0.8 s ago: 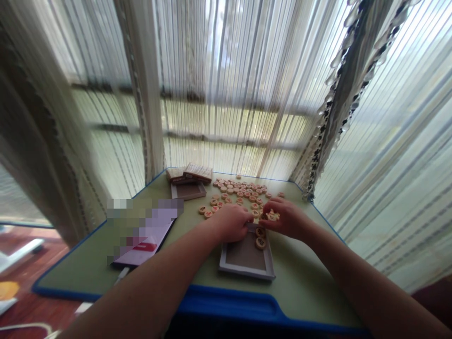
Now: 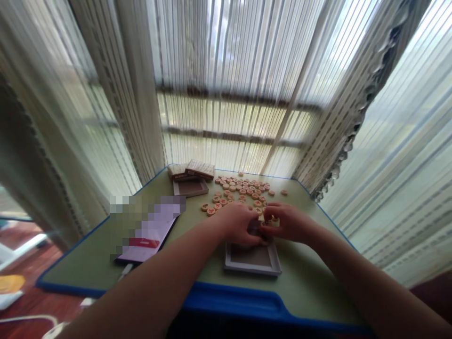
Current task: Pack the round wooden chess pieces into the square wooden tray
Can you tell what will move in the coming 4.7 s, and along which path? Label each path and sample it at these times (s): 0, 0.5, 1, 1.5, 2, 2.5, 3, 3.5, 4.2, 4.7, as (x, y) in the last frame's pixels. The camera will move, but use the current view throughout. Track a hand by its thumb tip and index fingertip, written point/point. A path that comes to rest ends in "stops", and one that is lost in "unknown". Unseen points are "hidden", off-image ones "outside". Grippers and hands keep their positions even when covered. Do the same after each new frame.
left hand: (263, 242)/(253, 226) (259, 240)/(253, 225) (258, 236)/(255, 225) (238, 198)/(241, 201) (238, 199)/(236, 202) (241, 205)/(237, 207) stops
right hand: (263, 229)/(268, 224) (263, 229)/(268, 224) (262, 228)/(268, 224) (271, 204)/(273, 209) (274, 188)/(270, 191) (285, 202)/(278, 198) (287, 198)/(282, 202) (290, 203)/(283, 201) (280, 216)/(278, 213) (279, 221)/(277, 217)

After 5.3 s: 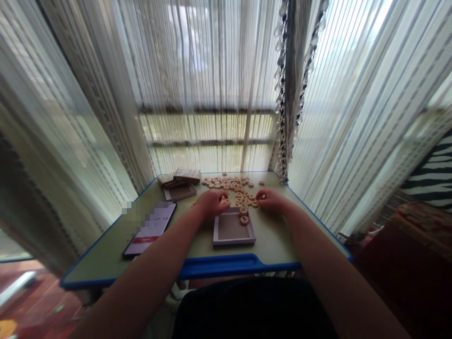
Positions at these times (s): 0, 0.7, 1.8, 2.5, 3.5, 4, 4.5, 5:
round wooden chess piece: hidden hidden hidden (256, 197) (255, 198) (252, 194) (236, 214) (238, 215)
left hand: (226, 203)/(226, 200) (224, 190)/(221, 198) (216, 182)/(222, 197) (225, 210)/(229, 208) (223, 207)/(223, 207) (231, 209)/(230, 206) (227, 206)/(228, 206) (232, 209)/(227, 208)
right hand: (259, 203)/(256, 200) (257, 201)/(255, 199) (251, 201)/(247, 202) (251, 202)/(250, 201) (251, 204)/(249, 199) (248, 201)/(249, 197) (241, 215)/(241, 208) (244, 220)/(239, 214)

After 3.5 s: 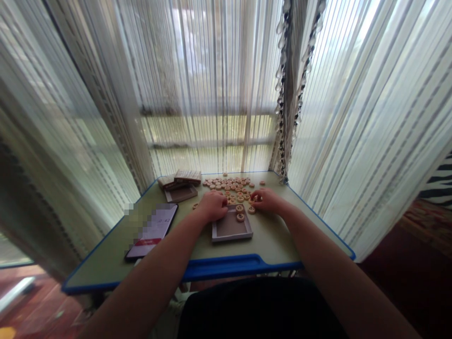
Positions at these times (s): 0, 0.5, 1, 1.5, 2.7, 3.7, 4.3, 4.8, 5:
round wooden chess piece: (257, 198) (254, 194) (239, 214) (241, 215) (237, 227) stops
left hand: (225, 208)/(225, 208) (233, 210)/(232, 206) (229, 206)/(229, 207) (233, 210)/(229, 208) (217, 196)/(213, 197) (216, 192)/(213, 194) (229, 206)/(231, 205) stops
right hand: (252, 204)/(251, 200) (249, 201)/(250, 197) (243, 215)/(243, 208) (246, 221)/(241, 214) (270, 194)/(265, 189) (250, 201)/(247, 199) (248, 204)/(247, 201) stops

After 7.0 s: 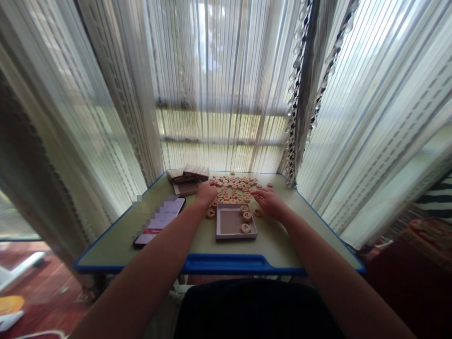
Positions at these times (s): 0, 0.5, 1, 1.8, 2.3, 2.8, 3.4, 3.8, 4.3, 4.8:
left hand: (215, 188)/(219, 187) (217, 194)/(218, 193) (214, 195)/(219, 194) (216, 193)/(222, 193) (218, 192)/(219, 189) (219, 193)/(220, 186) (221, 190)/(223, 189) (225, 190)/(225, 190) (233, 200)/(236, 197) (236, 204)/(239, 199)
right hand: (255, 195)/(250, 194) (252, 197)/(249, 196) (248, 200)/(245, 196) (256, 191)/(253, 195) (255, 193)/(254, 198) (256, 193)/(255, 198) (239, 182)/(237, 178) (242, 185)/(241, 185) (248, 189)/(245, 188) (251, 186)/(248, 183)

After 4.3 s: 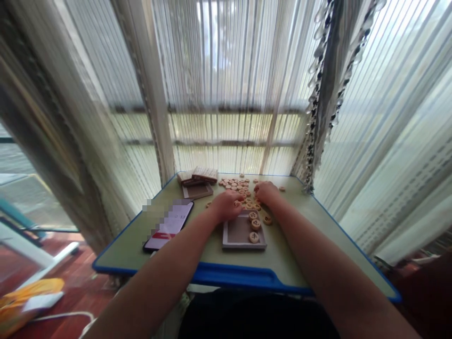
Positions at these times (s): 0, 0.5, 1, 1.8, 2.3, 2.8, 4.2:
round wooden chess piece: hidden hidden hidden (259, 186) (261, 177) (252, 203) (251, 207)
left hand: (241, 205)/(244, 202) (243, 210)/(247, 204) (248, 223)/(254, 201) (246, 225)/(254, 204) (245, 216)/(250, 207) (256, 206)/(254, 187) (258, 214)/(251, 200)
right hand: (257, 193)/(255, 192) (261, 189)/(257, 186) (259, 187)/(261, 187) (258, 190)/(261, 189) (257, 176)/(258, 172) (256, 200)/(256, 191) (257, 208)/(257, 202)

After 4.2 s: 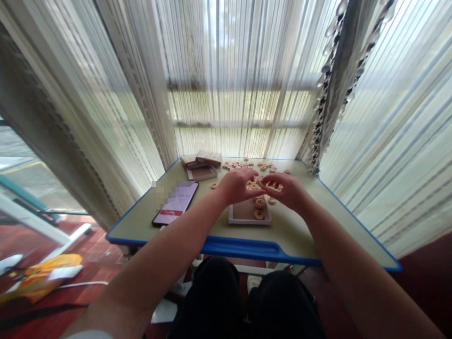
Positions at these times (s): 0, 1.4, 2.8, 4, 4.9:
round wooden chess piece: (259, 215) (261, 212) (267, 208) (263, 208) (263, 208)
round wooden chess piece: (259, 182) (248, 212) stops
left hand: (264, 193)/(257, 180) (253, 217)/(260, 188) (249, 198)/(259, 186) (252, 198)/(260, 186) (243, 190)/(252, 192)
right hand: (263, 188)/(263, 183) (266, 216)/(262, 213) (267, 212)/(267, 205) (263, 201)/(266, 197) (267, 202)/(272, 210)

